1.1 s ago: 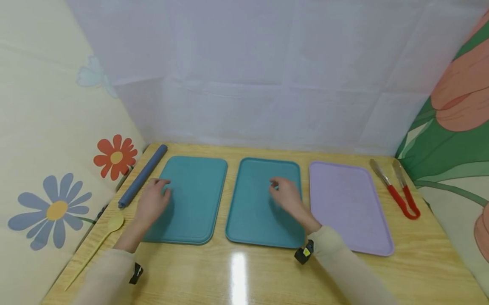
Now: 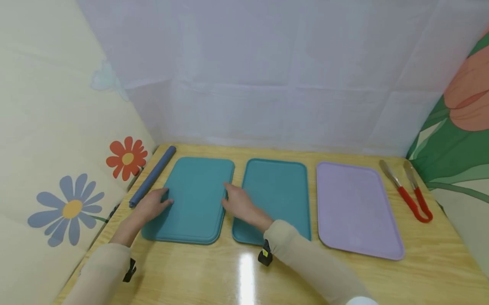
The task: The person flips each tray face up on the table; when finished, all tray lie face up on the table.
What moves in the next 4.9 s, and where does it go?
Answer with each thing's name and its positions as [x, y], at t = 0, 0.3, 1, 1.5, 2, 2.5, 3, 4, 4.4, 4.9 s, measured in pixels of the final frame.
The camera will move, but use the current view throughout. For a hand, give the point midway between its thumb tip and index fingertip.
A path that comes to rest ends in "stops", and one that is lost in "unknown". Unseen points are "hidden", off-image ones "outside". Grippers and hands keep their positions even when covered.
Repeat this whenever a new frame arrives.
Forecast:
teal plastic tray: [191, 199] [191, 199] [191, 198] [191, 198] [192, 198] [193, 197] [194, 199] [200, 195] stops
left hand: [156, 194] [156, 194] [156, 194] [157, 193] [157, 191] [159, 190] [158, 190] [157, 201] [155, 209] [159, 222]
right hand: [209, 188] [205, 191] [204, 194] [203, 193] [202, 191] [206, 190] [211, 188] [217, 179] [219, 177] [219, 175]

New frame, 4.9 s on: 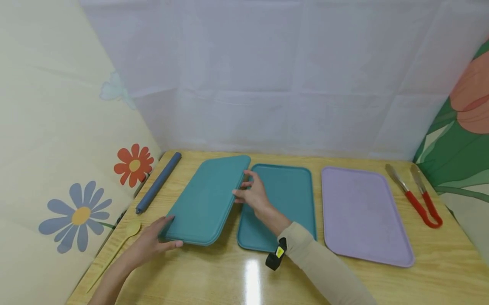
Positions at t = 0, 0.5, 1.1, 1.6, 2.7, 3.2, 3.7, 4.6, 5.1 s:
teal plastic tray: [206, 198] [206, 198] [205, 199] [205, 200] [207, 195] [202, 190] [193, 188] [190, 199] [192, 200]
left hand: [164, 227] [167, 232] [180, 233] [188, 234] [187, 225] [165, 214] [149, 207] [122, 206] [123, 208]
right hand: [223, 180] [223, 179] [226, 177] [226, 176] [225, 167] [226, 177] [223, 187] [219, 198] [220, 200]

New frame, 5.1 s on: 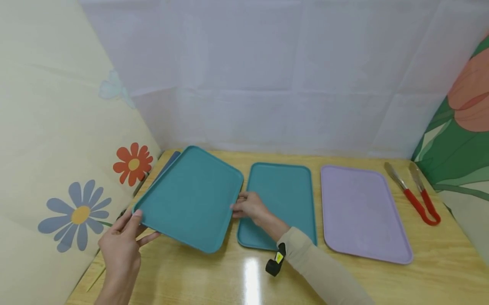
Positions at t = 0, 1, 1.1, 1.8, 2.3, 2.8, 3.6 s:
teal plastic tray: [193, 199] [192, 205] [191, 206] [196, 202] [199, 197] [201, 194] [201, 199]
left hand: [123, 207] [138, 194] [139, 192] [153, 184] [157, 182] [160, 183] [158, 187]
right hand: [220, 199] [222, 200] [222, 201] [225, 193] [223, 187] [224, 184] [224, 190]

